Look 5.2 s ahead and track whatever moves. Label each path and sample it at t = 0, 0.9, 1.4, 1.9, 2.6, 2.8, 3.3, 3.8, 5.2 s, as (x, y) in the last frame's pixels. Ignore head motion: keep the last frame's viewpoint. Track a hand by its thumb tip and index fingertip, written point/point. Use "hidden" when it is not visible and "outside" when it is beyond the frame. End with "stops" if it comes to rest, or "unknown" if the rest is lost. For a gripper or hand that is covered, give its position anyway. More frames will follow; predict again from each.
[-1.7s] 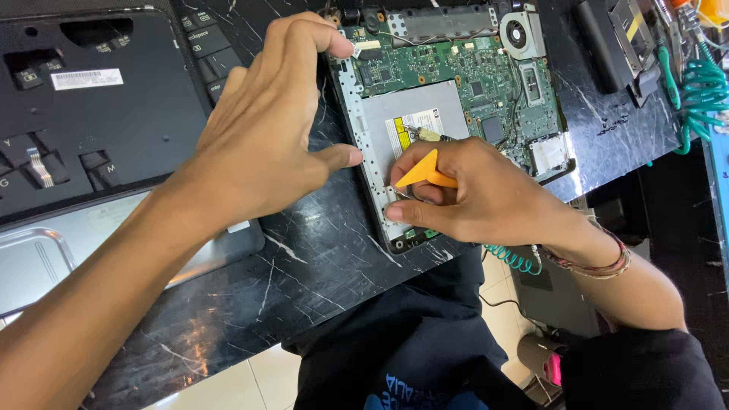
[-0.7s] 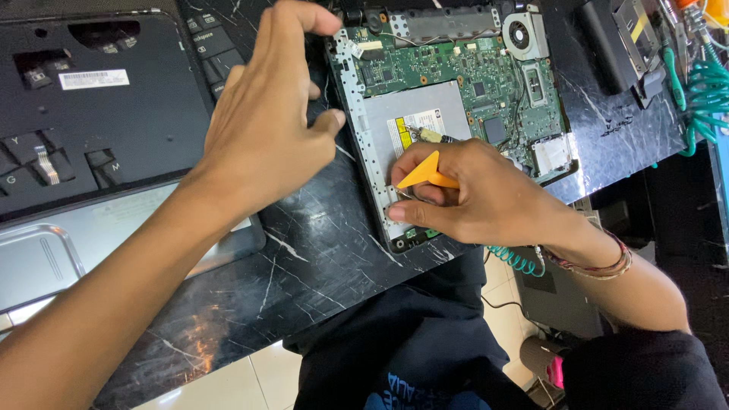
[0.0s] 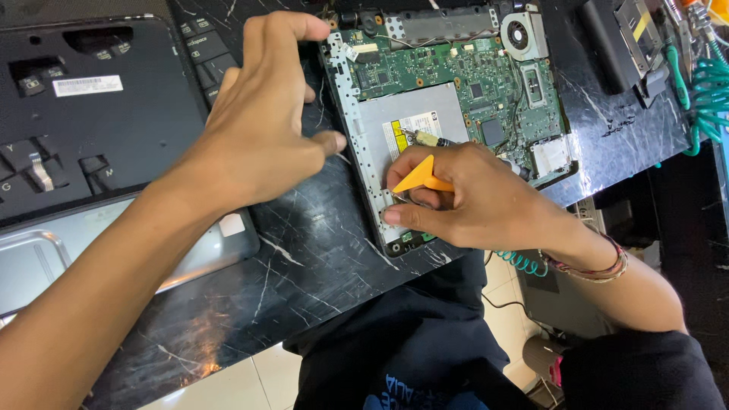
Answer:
orange plastic pry tool: (432, 180) (427, 182) (426, 183) (428, 182) (468, 134) (465, 108) (441, 106) (421, 118) (423, 117)
black and grey precision screwdriver: (444, 143) (444, 143) (444, 143) (444, 143) (444, 143) (444, 143) (444, 143) (444, 143) (458, 168)
left hand: (337, 145)/(326, 42) (340, 154)/(326, 41) (328, 163)/(318, 40) (351, 145)/(326, 39) (350, 149)/(334, 45) (319, 87)/(327, 63) (349, 129)/(341, 143) (354, 220)/(341, 204) (352, 219)/(328, 208)
right hand: (386, 220)/(397, 205) (386, 221)/(393, 203) (386, 223)/(392, 201) (387, 221)/(393, 200) (444, 158)/(413, 153) (456, 126)/(421, 97) (420, 125)/(428, 94) (453, 173)/(456, 137) (445, 179)/(434, 160)

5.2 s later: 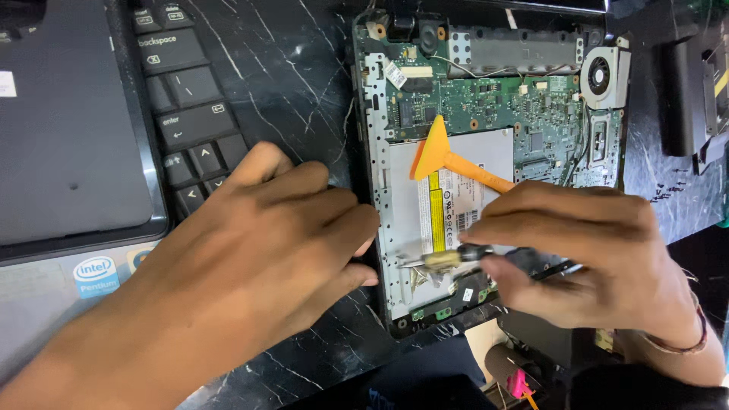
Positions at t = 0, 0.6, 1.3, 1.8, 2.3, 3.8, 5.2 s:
black and grey precision screwdriver: (501, 253) (488, 252) (482, 290) (478, 300) (485, 289) (490, 248) (491, 252)
left hand: (356, 277)/(330, 266) (362, 277)/(329, 261) (364, 280)/(331, 260) (361, 278)/(323, 265) (362, 281)/(328, 263) (353, 262)/(368, 145) (361, 281)/(368, 145)
right hand: (480, 259)/(471, 231) (473, 270)/(461, 240) (459, 301)/(455, 264) (447, 300)/(456, 274) (463, 297)/(466, 269) (471, 250)/(468, 242) (474, 256)/(464, 241)

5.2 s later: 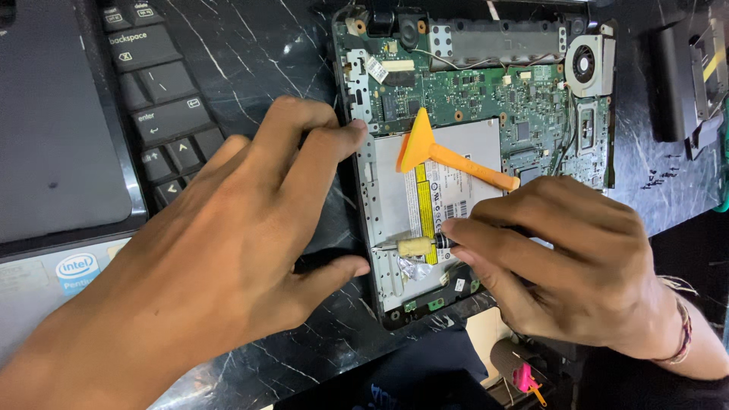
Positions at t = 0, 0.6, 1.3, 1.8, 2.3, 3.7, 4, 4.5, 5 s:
orange plastic pry tool: (458, 162) (458, 162) (458, 162) (458, 162) (458, 162) (451, 161) (445, 173) (496, 164) (488, 177)
black and grey precision screwdriver: (478, 240) (481, 235) (477, 231) (482, 216) (480, 210) (468, 202) (468, 202) (484, 191) (541, 174)
left hand: (353, 274)/(352, 139) (356, 276)/(350, 137) (362, 289)/(351, 137) (372, 280)/(353, 108) (390, 259)/(347, 119) (354, 102)/(321, 61) (384, 106)/(348, 58) (476, 203)/(482, 192) (532, 213)/(533, 173)
right hand: (462, 245)/(451, 231) (454, 245)/(445, 231) (458, 239)/(451, 227) (464, 232)/(462, 207) (470, 243)/(472, 206) (498, 188)/(486, 165) (500, 173)/(505, 166) (526, 160)/(541, 157) (596, 210)/(582, 157)

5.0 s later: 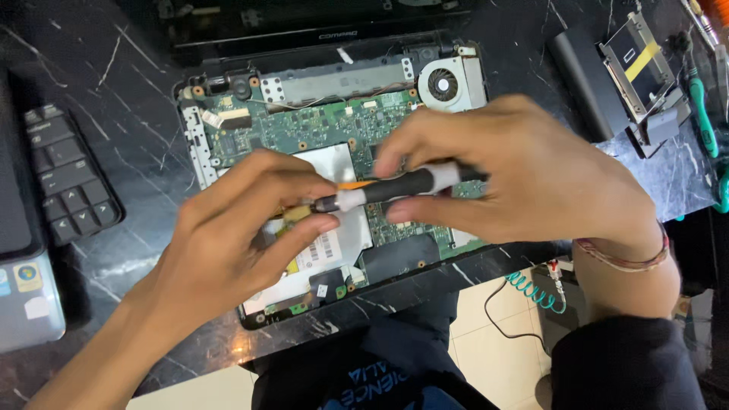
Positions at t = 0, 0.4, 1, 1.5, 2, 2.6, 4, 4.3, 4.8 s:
orange plastic pry tool: (350, 184) (350, 184) (350, 184) (350, 184) (311, 199) (300, 168) (285, 194) (282, 197) (292, 191)
black and grey precision screwdriver: (382, 189) (441, 199) (468, 209) (498, 211) (493, 202) (515, 218) (493, 221) (491, 220) (485, 254)
left hand: (332, 224)/(330, 190) (330, 289)/(339, 214) (327, 304)/(346, 241) (317, 237)/(334, 213) (297, 195)/(300, 187) (270, 168)/(275, 158) (280, 181)/(274, 172) (279, 182)/(274, 167) (324, 278)/(338, 229)
right hand: (392, 217)/(377, 172) (451, 217)/(469, 198) (518, 209)/(485, 207) (554, 211)/(526, 194) (548, 201)/(518, 184) (576, 219)/(541, 197) (536, 226)/(514, 200) (535, 221)/(514, 197) (514, 222)/(471, 245)

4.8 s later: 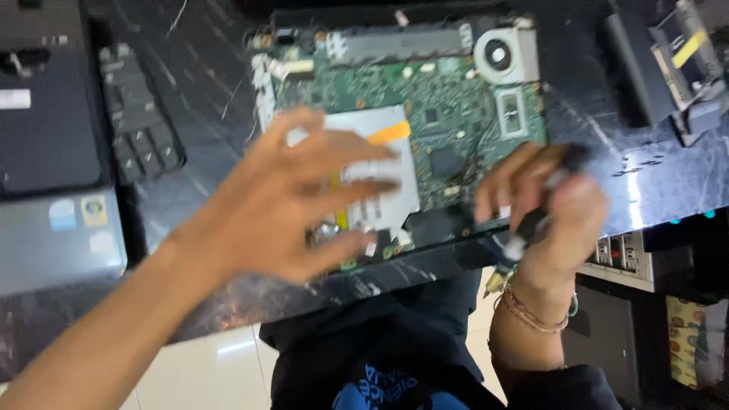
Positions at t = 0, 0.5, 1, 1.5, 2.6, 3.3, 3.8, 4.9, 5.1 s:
orange plastic pry tool: (367, 141) (367, 141) (367, 141) (357, 146) (365, 149) (365, 149) (365, 149) (389, 143) (361, 152)
black and grey precision screwdriver: (533, 223) (504, 228) (502, 227) (519, 202) (457, 198) (621, 212) (634, 191) (619, 175) (619, 175)
left hand: (378, 234)/(391, 188) (378, 274)/(389, 201) (373, 252)/(386, 196) (343, 163)/(339, 138) (376, 182)/(376, 177) (549, 148)/(562, 153) (565, 131)/(595, 125) (388, 192)/(394, 152) (349, 177)/(360, 142)
right hand: (580, 181)/(524, 211) (518, 206)/(486, 225) (517, 204)/(485, 225) (592, 169)/(521, 175) (466, 203)/(476, 200) (599, 215)/(610, 200) (618, 198)/(636, 182) (504, 214)/(509, 217) (457, 208)/(462, 207)

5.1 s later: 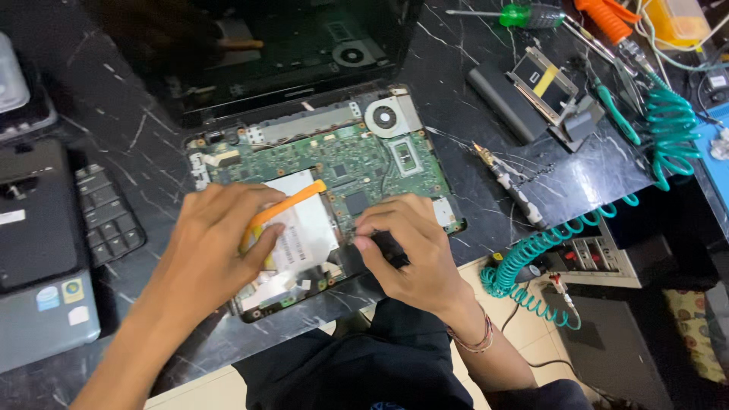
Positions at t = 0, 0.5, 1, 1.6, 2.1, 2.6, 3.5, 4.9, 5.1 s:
orange plastic pry tool: (281, 207) (317, 227) (358, 225) (377, 224) (384, 224) (486, 193) (473, 190) stops
silver optical disc drive: (282, 237) (282, 237) (282, 237) (282, 237) (282, 237) (282, 237) (282, 237) (255, 247) (236, 253)
left hand: (278, 229)/(282, 200) (302, 241)/(309, 219) (322, 263)/(322, 229) (331, 256)/(334, 228) (338, 256)/(345, 230) (440, 198)/(455, 190) (431, 221)/(422, 226) (158, 197)/(172, 169) (168, 200)/(176, 174)
right hand: (359, 236)/(362, 234) (354, 225)/(348, 211) (398, 223)/(388, 205) (411, 229)/(407, 211) (422, 228)/(414, 213) (501, 217)/(511, 209) (491, 224)/(488, 227) (287, 278)/(262, 232) (275, 320)/(243, 236)

